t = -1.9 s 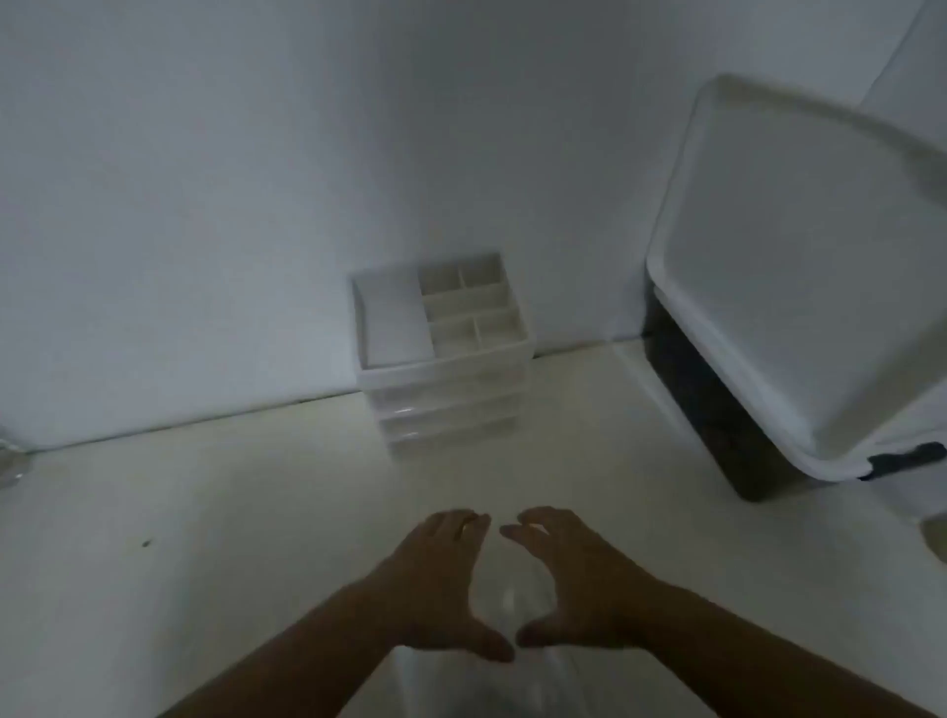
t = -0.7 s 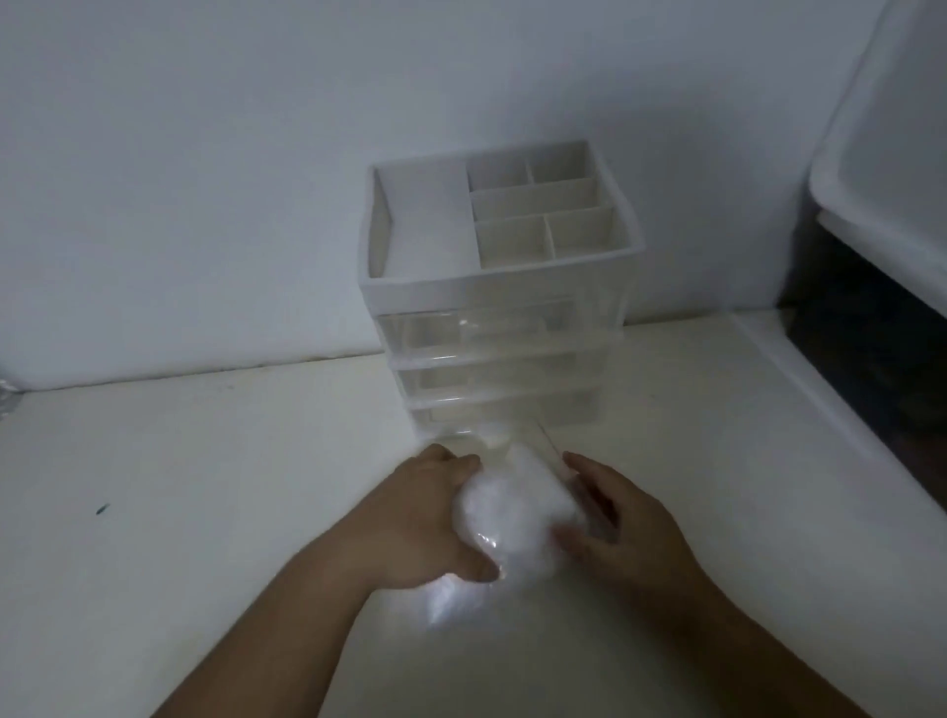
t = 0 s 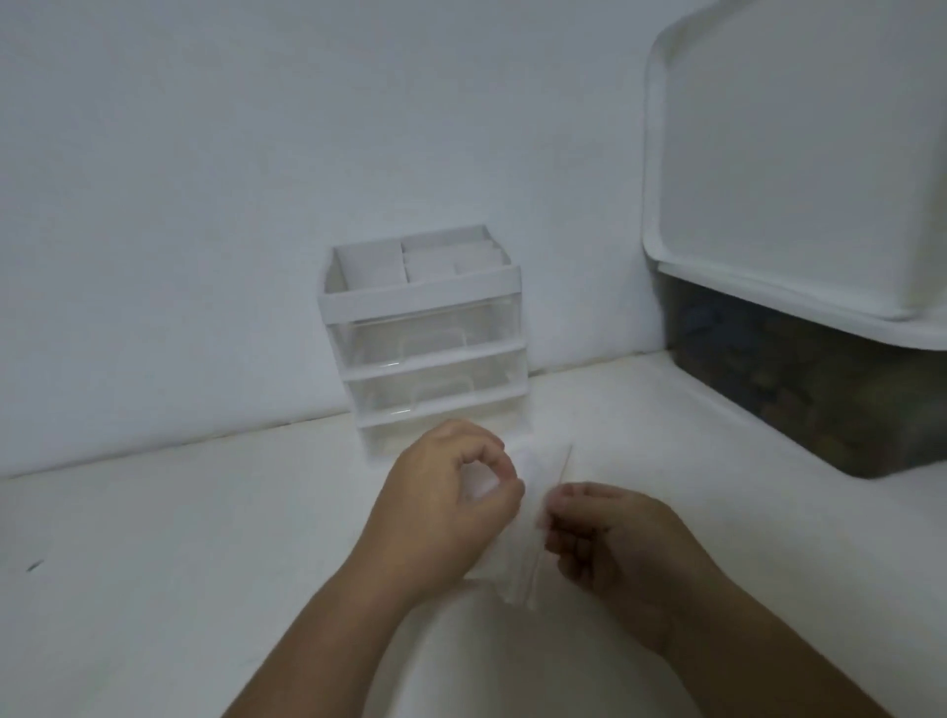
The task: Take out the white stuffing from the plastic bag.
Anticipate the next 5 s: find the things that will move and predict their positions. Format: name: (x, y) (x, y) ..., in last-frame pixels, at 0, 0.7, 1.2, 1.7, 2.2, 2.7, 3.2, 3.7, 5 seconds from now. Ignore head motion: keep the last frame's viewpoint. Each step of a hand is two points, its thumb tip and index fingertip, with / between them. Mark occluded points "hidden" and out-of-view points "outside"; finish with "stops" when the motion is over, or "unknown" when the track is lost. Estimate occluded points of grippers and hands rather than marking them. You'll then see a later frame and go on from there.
clear zip bag with red seal: (473, 533) (444, 533) (469, 522) (466, 519) (466, 519) (460, 518) (313, 531) (300, 521) (300, 521)
bundle of white plastic stuffing: (496, 511) (472, 498) (491, 508) (495, 514) (502, 511) (507, 509) (551, 474) (572, 514) (548, 476)
left hand: (517, 486)/(516, 486) (503, 506)/(499, 514) (463, 451)/(476, 476) (488, 581)/(476, 465) (491, 584)/(486, 479) (490, 583)/(482, 476) (349, 517)/(340, 448) (573, 484)/(541, 407) (528, 462)/(525, 494)
right hand: (547, 515)/(538, 511) (509, 504)/(501, 513) (561, 523)/(563, 516) (518, 497)/(523, 533) (521, 487)/(522, 541) (529, 506)/(533, 531) (571, 488)/(549, 500) (575, 484)/(565, 491) (590, 492)/(573, 437)

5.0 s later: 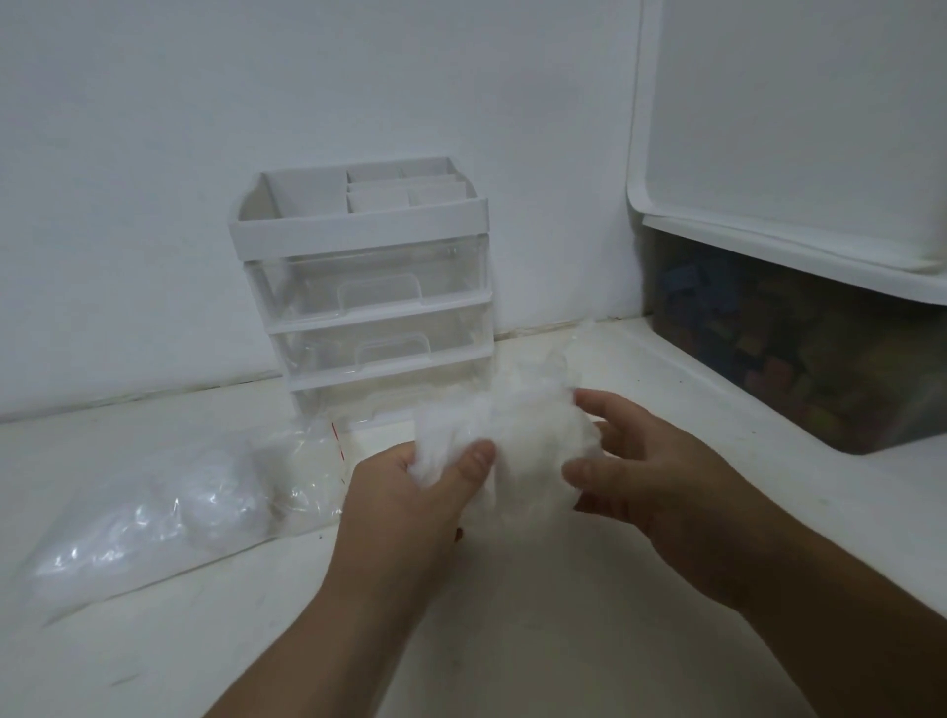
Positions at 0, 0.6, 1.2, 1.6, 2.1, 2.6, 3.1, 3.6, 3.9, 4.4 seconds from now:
bundle of white plastic stuffing: (511, 452) (529, 452) (522, 444) (542, 464) (580, 470) (541, 480) (554, 481) (518, 453) (507, 478) (539, 466)
left hand: (487, 435)/(483, 472) (480, 424)/(502, 466) (540, 473)/(509, 402) (507, 484)/(529, 454) (491, 553)/(523, 549) (539, 526)/(496, 541) (519, 476)/(493, 485) (455, 408)/(535, 435) (464, 429)/(508, 443) (479, 444)/(498, 450)
right hand: (561, 471)/(542, 405) (578, 468)/(537, 460) (537, 463)/(544, 445) (549, 417)/(593, 357) (656, 447)/(687, 390) (578, 468)/(566, 439) (610, 418)/(628, 386) (524, 495)/(523, 398) (500, 506)/(539, 394) (577, 425)/(566, 410)

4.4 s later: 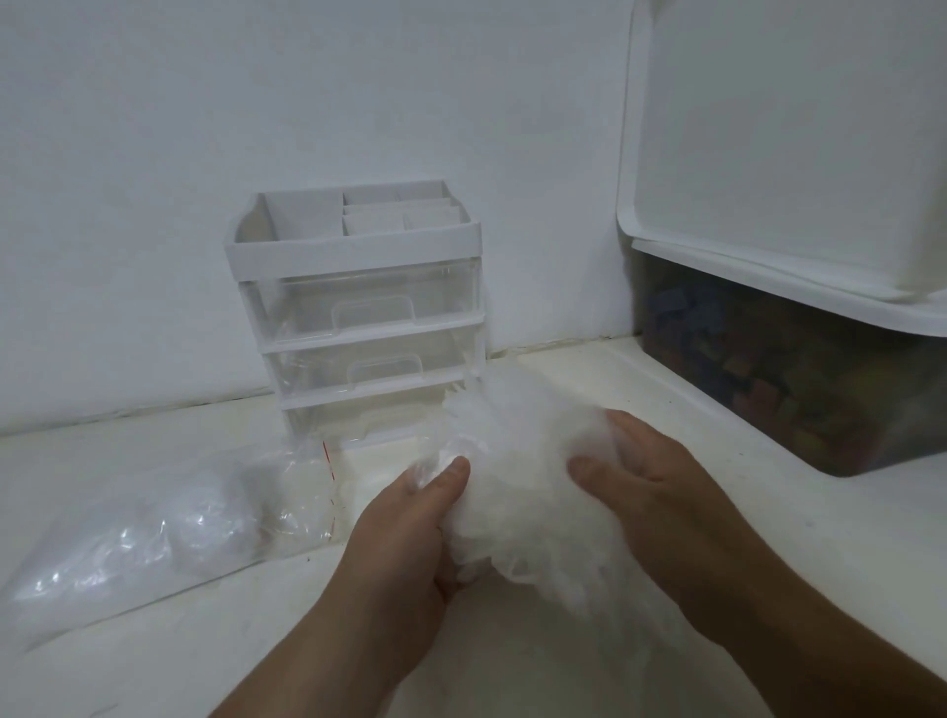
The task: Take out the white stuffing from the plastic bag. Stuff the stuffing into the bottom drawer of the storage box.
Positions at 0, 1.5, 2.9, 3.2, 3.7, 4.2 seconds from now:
bundle of white plastic stuffing: (530, 489) (575, 552) (578, 531) stops
thin translucent plastic sheet: hidden hidden (579, 438) (537, 477) (487, 499) (524, 458)
left hand: (470, 466)/(490, 471) (500, 566)/(559, 494) (502, 450)/(472, 396) (455, 439)/(448, 409) (436, 423)/(446, 441) (481, 440)/(436, 359)
right hand: (568, 447)/(557, 433) (612, 539)/(555, 523) (635, 438)/(562, 413) (618, 426)/(584, 411) (513, 544)/(509, 490) (588, 437)/(553, 470)

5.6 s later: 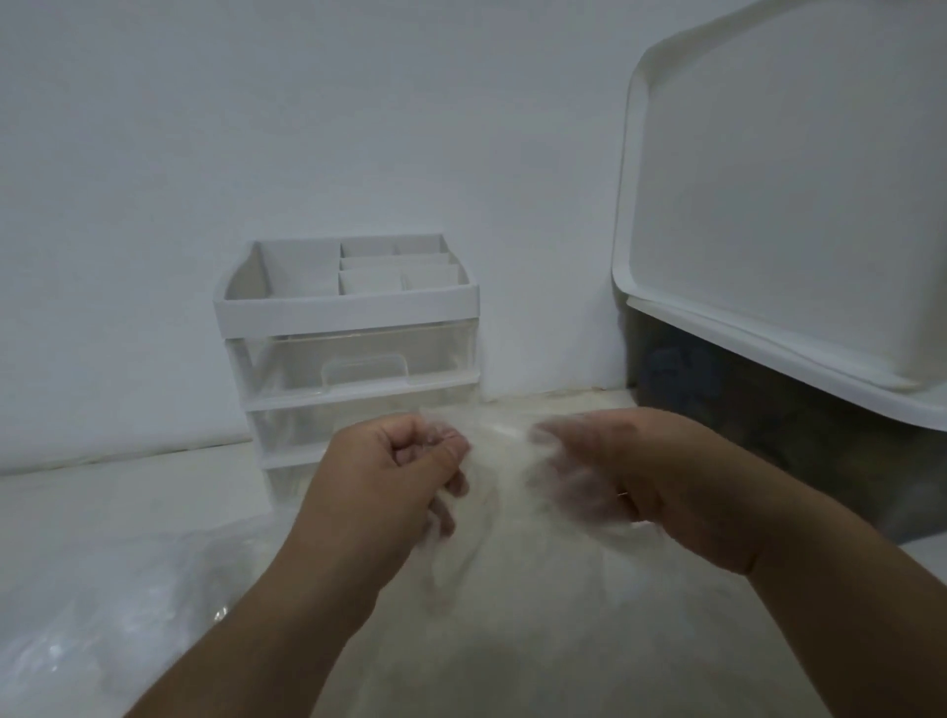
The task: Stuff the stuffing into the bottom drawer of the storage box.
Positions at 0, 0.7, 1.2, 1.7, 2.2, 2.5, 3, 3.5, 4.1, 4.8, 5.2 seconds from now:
thin translucent plastic sheet: (511, 496) (517, 519) (538, 501) (575, 488) (403, 522) (488, 596) (558, 593) (560, 578) (557, 543) (548, 543) (544, 528)
left hand: (458, 440)/(462, 455) (420, 402)/(456, 435) (498, 429)/(509, 431) (480, 626)/(504, 479) (365, 451)/(339, 481) (440, 528)/(443, 534) (518, 572)/(503, 620) (496, 526)/(513, 540) (507, 485)/(538, 493) (518, 481)/(525, 495) (500, 474)/(510, 481)
right hand: (542, 447)/(525, 465) (550, 417)/(557, 434) (565, 419)/(565, 435) (615, 384)/(612, 397) (610, 414)/(608, 424) (618, 485)/(629, 479) (614, 500)/(610, 500) (594, 485)/(594, 477) (591, 485)/(580, 439) (578, 448)/(570, 446) (564, 454)/(559, 447)

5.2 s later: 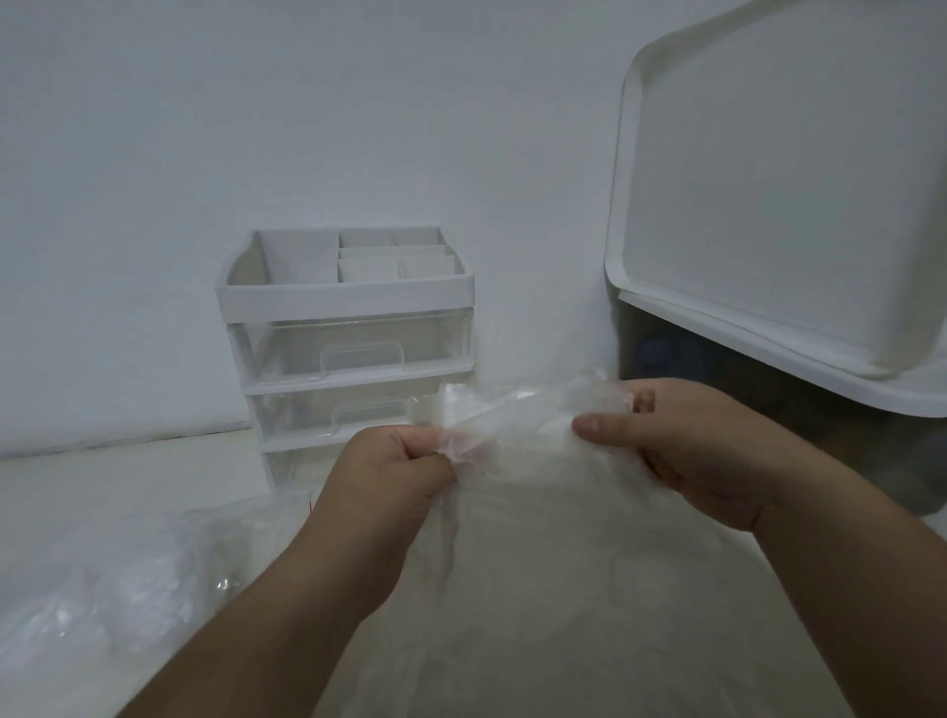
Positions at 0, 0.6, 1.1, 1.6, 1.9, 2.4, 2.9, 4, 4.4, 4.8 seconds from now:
thin translucent plastic sheet: (533, 503) (527, 519) (511, 490) (544, 472) (557, 448) (647, 397) (641, 387) (620, 415) (628, 430) (595, 466)
clear plastic drawer: (323, 460) (323, 460) (323, 460) (323, 460) (323, 460) (323, 460) (358, 462) (361, 495) (358, 524) (353, 527)
left hand: (491, 453)/(501, 460) (454, 447)/(460, 450) (424, 391)/(430, 388) (512, 514)/(494, 451) (471, 548)/(475, 525) (476, 612)/(438, 569) (354, 511)/(314, 527) (386, 480)/(390, 512) (380, 515)/(389, 555) (644, 390)/(578, 235)
right hand: (552, 431)/(549, 430) (574, 449)/(560, 438) (574, 506)/(554, 484) (575, 414)/(557, 413) (594, 383)/(582, 378) (694, 323)/(702, 343) (684, 310)/(689, 324) (661, 333)/(662, 341) (655, 340)/(667, 362) (621, 371)/(624, 386)

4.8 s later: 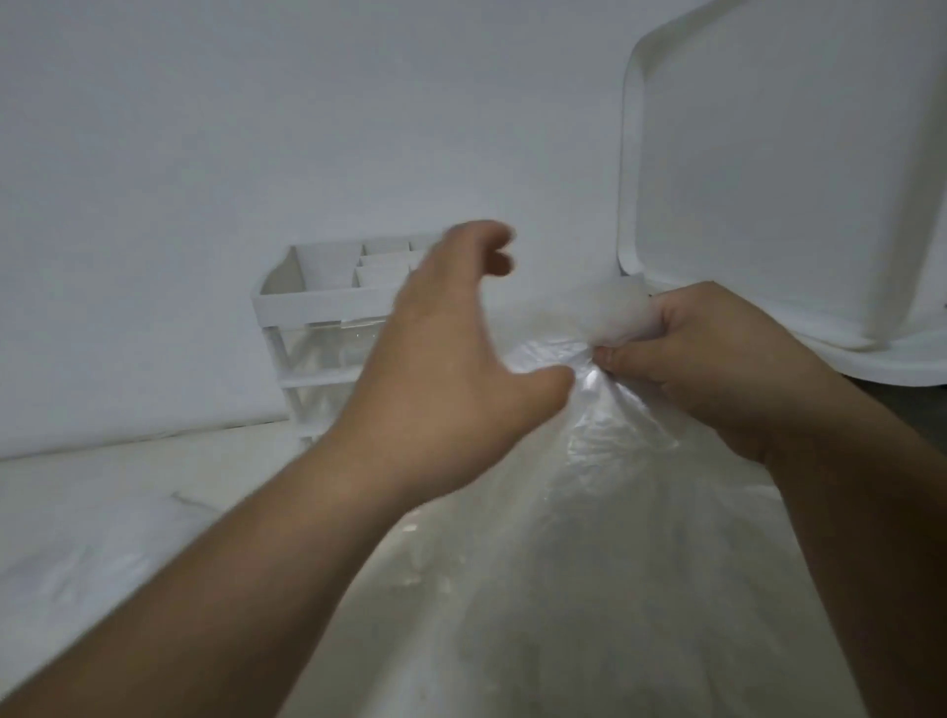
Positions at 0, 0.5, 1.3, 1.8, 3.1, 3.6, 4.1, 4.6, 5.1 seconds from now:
bundle of white plastic stuffing: (621, 622) (621, 622) (621, 622) (621, 622) (621, 622) (621, 622) (621, 622) (621, 622) (638, 602)
thin translucent plastic sheet: (570, 437) (532, 430) (346, 400) (346, 459) (386, 467) (408, 464) (394, 470) stops
left hand: (584, 364)/(528, 235) (525, 358)/(515, 366) (325, 431)/(321, 436) (301, 457)/(304, 462) (347, 520)/(402, 450) (353, 522)/(384, 471) (330, 429)/(374, 419) (568, 592)/(556, 582) (554, 553)/(544, 555)
right hand: (592, 351)/(594, 364) (557, 350)/(574, 289) (397, 409)/(389, 396) (380, 477)/(379, 442) (431, 474)/(443, 484) (474, 507)/(431, 494) (582, 450)/(561, 440) (622, 508)/(662, 478) (629, 472)/(638, 479)

